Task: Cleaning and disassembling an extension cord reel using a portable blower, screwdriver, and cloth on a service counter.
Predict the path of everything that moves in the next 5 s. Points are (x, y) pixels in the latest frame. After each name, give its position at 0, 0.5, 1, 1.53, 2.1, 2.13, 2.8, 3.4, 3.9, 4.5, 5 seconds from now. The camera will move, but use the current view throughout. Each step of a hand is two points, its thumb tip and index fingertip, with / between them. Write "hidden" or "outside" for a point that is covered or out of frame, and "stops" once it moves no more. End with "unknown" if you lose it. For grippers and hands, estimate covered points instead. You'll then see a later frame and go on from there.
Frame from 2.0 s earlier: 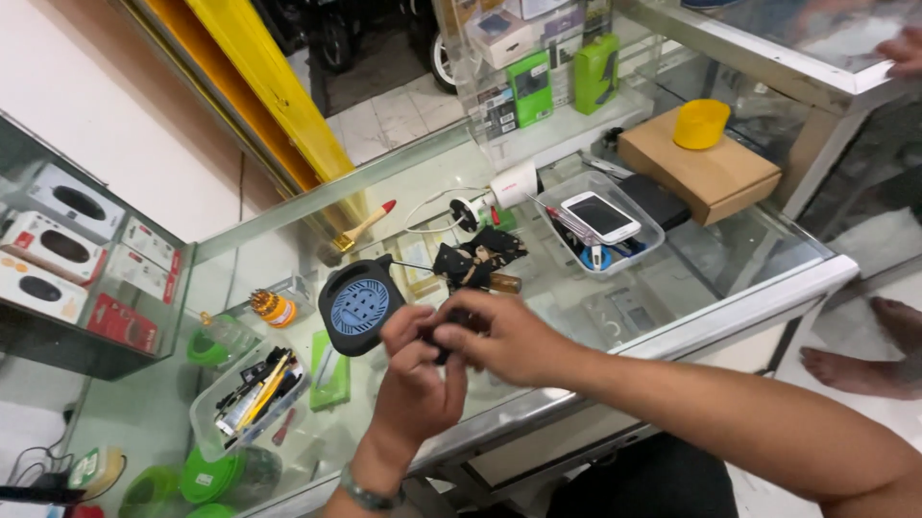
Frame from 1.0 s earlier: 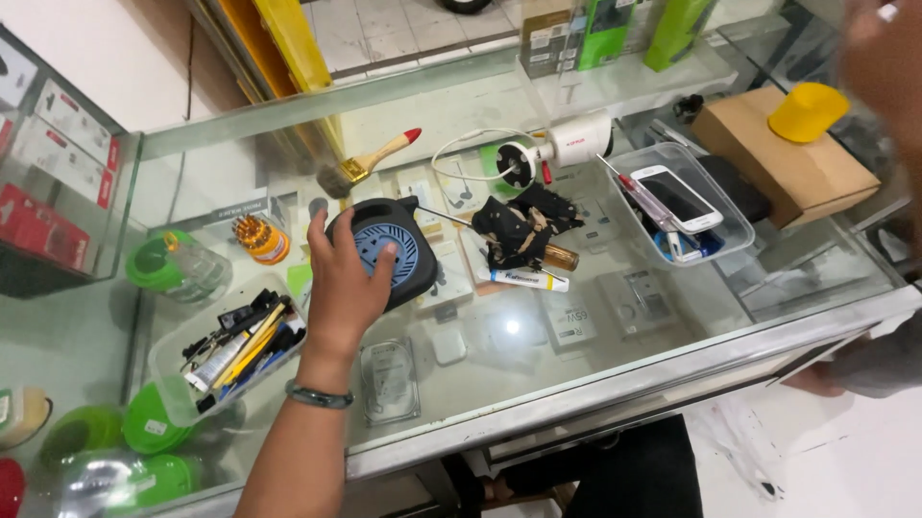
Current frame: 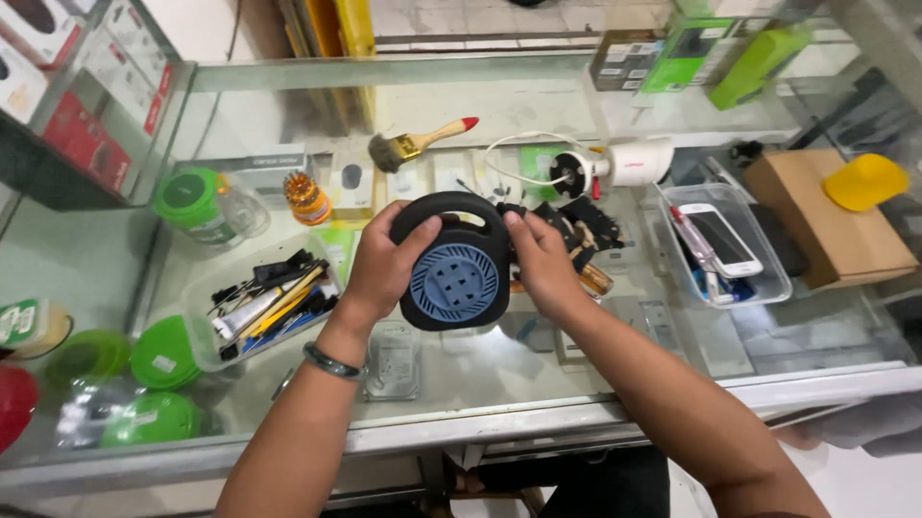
black and blue extension cord reel: (452, 265) (487, 281) (501, 260) (475, 206) (491, 234) (494, 228) (509, 201) (482, 187) (491, 190) (520, 185) (517, 193)
left hand: (440, 211)/(434, 206) (454, 226)/(457, 222) (441, 227)/(440, 223) (379, 203)/(380, 184) (412, 218)/(396, 198) (426, 224)/(393, 191) (448, 239)/(434, 227) (469, 252)/(449, 240) (464, 256)/(467, 226) (459, 246)/(443, 225) (470, 260)/(444, 226)
right hand: (514, 215)/(499, 219) (534, 197)/(515, 210) (524, 211)/(518, 225) (509, 236)/(506, 188) (496, 283)/(460, 230) (499, 273)/(461, 230) (488, 274)/(488, 202) (480, 286)/(498, 204) (502, 258)/(498, 203) (511, 262)/(512, 199) (499, 265)/(506, 204)

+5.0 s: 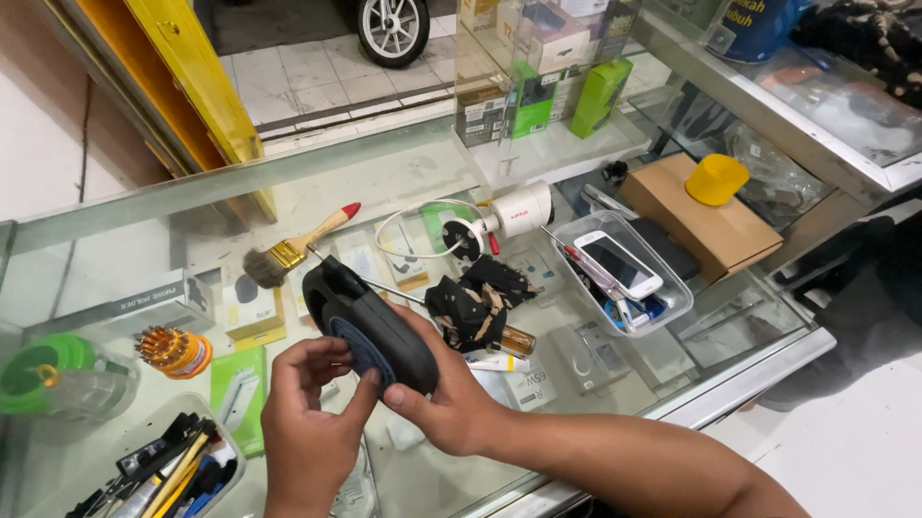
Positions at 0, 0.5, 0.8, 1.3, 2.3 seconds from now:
left hand: (372, 374)/(333, 346) (376, 376)/(316, 322) (376, 382)/(329, 331) (369, 387)/(318, 320) (358, 387)/(345, 337)
right hand: (392, 389)/(390, 307) (403, 351)/(386, 301) (406, 351)/(388, 300) (410, 346)/(386, 305) (412, 341)/(383, 319)

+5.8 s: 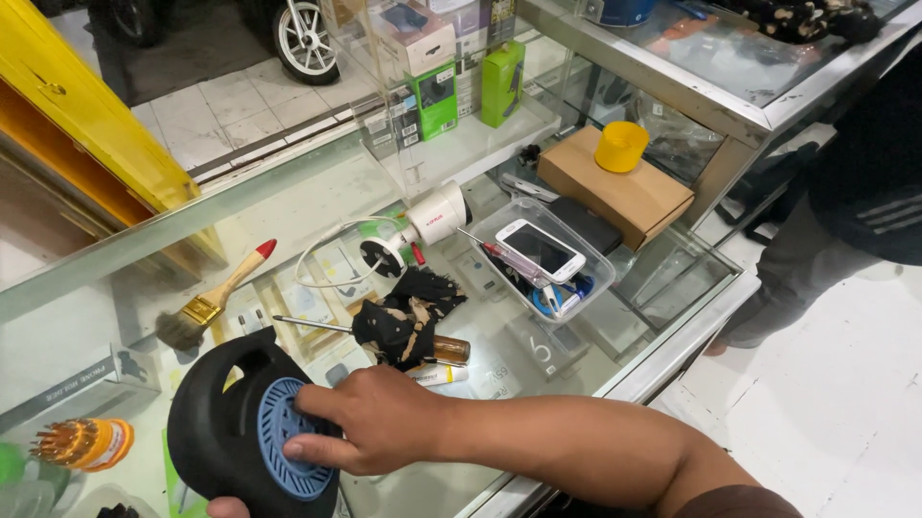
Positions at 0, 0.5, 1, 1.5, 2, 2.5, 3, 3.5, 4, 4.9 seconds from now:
black and blue extension cord reel: (256, 429) (253, 426) (225, 427) (221, 403) (235, 393) (235, 395) (247, 395) (275, 405) (286, 405) (231, 403)
black and tan patterned cloth: (406, 317) (406, 317) (406, 317) (371, 336) (311, 365) (301, 367) (264, 423) (257, 418) (290, 378) (232, 479)
right hand: (295, 451)/(314, 411) (288, 434)/(322, 423) (285, 463)/(293, 411) (381, 336)/(381, 302) (281, 456)/(242, 419) (288, 410)/(249, 398) (288, 453)/(259, 415) (304, 420)/(292, 387) (324, 376)/(310, 349) (306, 463)/(257, 478)

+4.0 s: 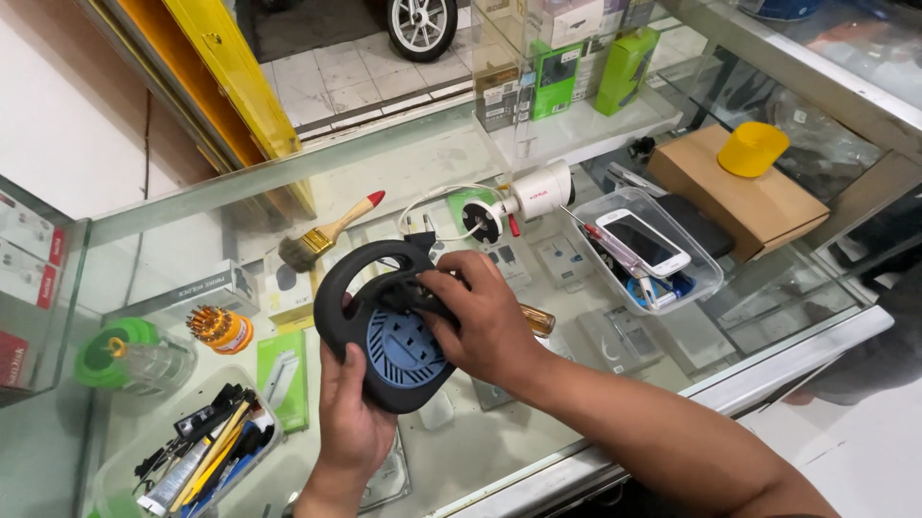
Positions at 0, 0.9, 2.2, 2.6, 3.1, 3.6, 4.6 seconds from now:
black and blue extension cord reel: (386, 328) (343, 315) (330, 344) (336, 341) (353, 343) (353, 345) (349, 352)
black and tan patterned cloth: (411, 295) (364, 362) (383, 372) (390, 373) (394, 353) (401, 367) (407, 351)
left hand: (349, 347)/(345, 301) (275, 338)/(329, 298) (272, 376)/(329, 311) (278, 366)/(340, 313) (309, 354)/(365, 312) (305, 353)/(359, 306) (318, 379)/(338, 309)
right hand: (425, 308)/(420, 280) (405, 375)/(367, 376) (394, 408)/(371, 353) (416, 386)/(370, 358) (418, 373)/(375, 353) (413, 373)/(373, 354) (400, 365)/(393, 336)

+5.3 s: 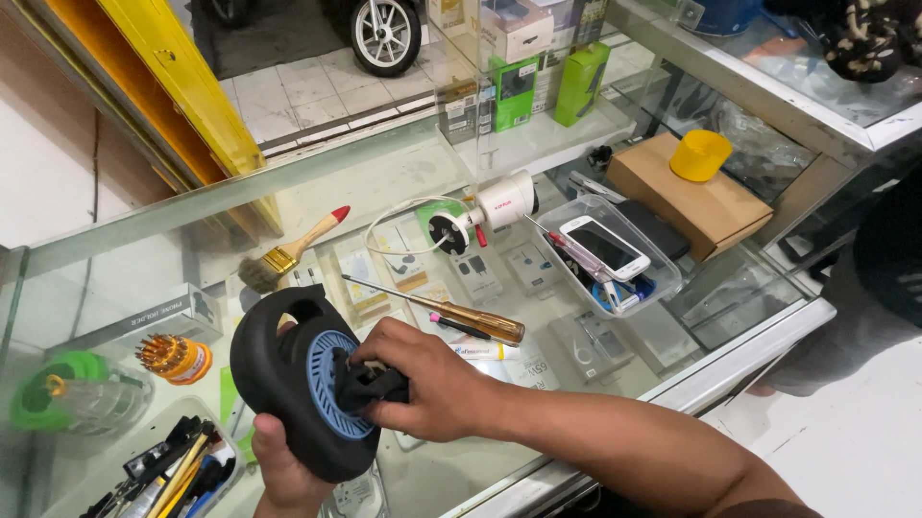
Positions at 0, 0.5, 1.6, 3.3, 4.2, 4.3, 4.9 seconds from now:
black and blue extension cord reel: (305, 383) (319, 385) (377, 334) (290, 316) (325, 301) stops
black and tan patterned cloth: (369, 386) (377, 382) (477, 282) (483, 244) stops
small black and yellow screwdriver: hidden hidden hidden hidden (146, 446) (120, 448) (409, 306)
left hand: (257, 415)/(298, 336) (293, 419)/(332, 344) (406, 402)/(308, 315) (280, 346)/(278, 327) (330, 327)/(325, 317) (328, 325)/(327, 318) (310, 353)/(300, 325)
right hand: (367, 410)/(353, 367) (365, 406)/(368, 374) (420, 336)/(421, 310) (408, 346)/(385, 325) (169, 435)/(160, 429) (148, 437)/(130, 435) (427, 311)/(415, 299)

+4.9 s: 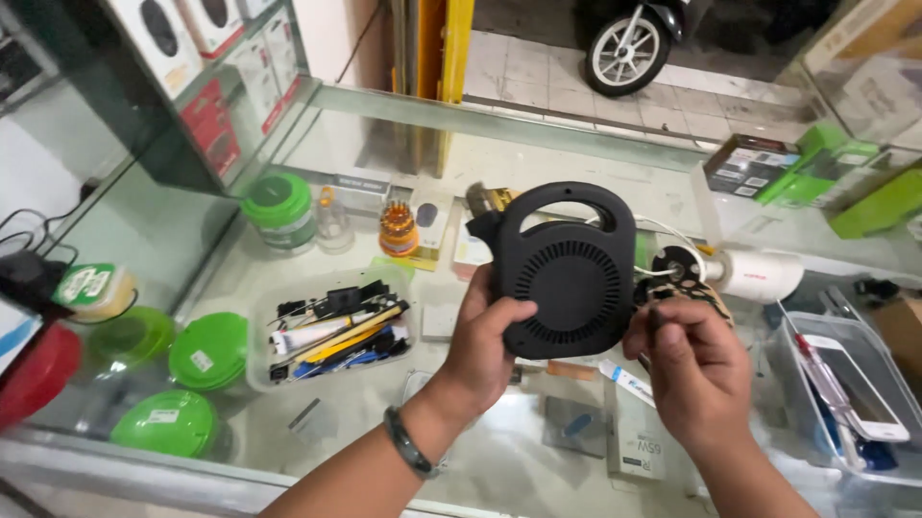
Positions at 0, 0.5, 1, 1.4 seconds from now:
black and blue extension cord reel: (565, 270) (578, 283) (593, 289) (601, 292)
small black and yellow screwdriver: (653, 319) (664, 330) (716, 336) (700, 338)
left hand: (528, 303)/(523, 272) (525, 314)/(532, 266) (533, 319)/(538, 269) (532, 337)/(541, 271)
right hand: (673, 336)/(661, 317) (681, 354)/(673, 333) (735, 364)/(734, 339) (715, 361)/(718, 341)

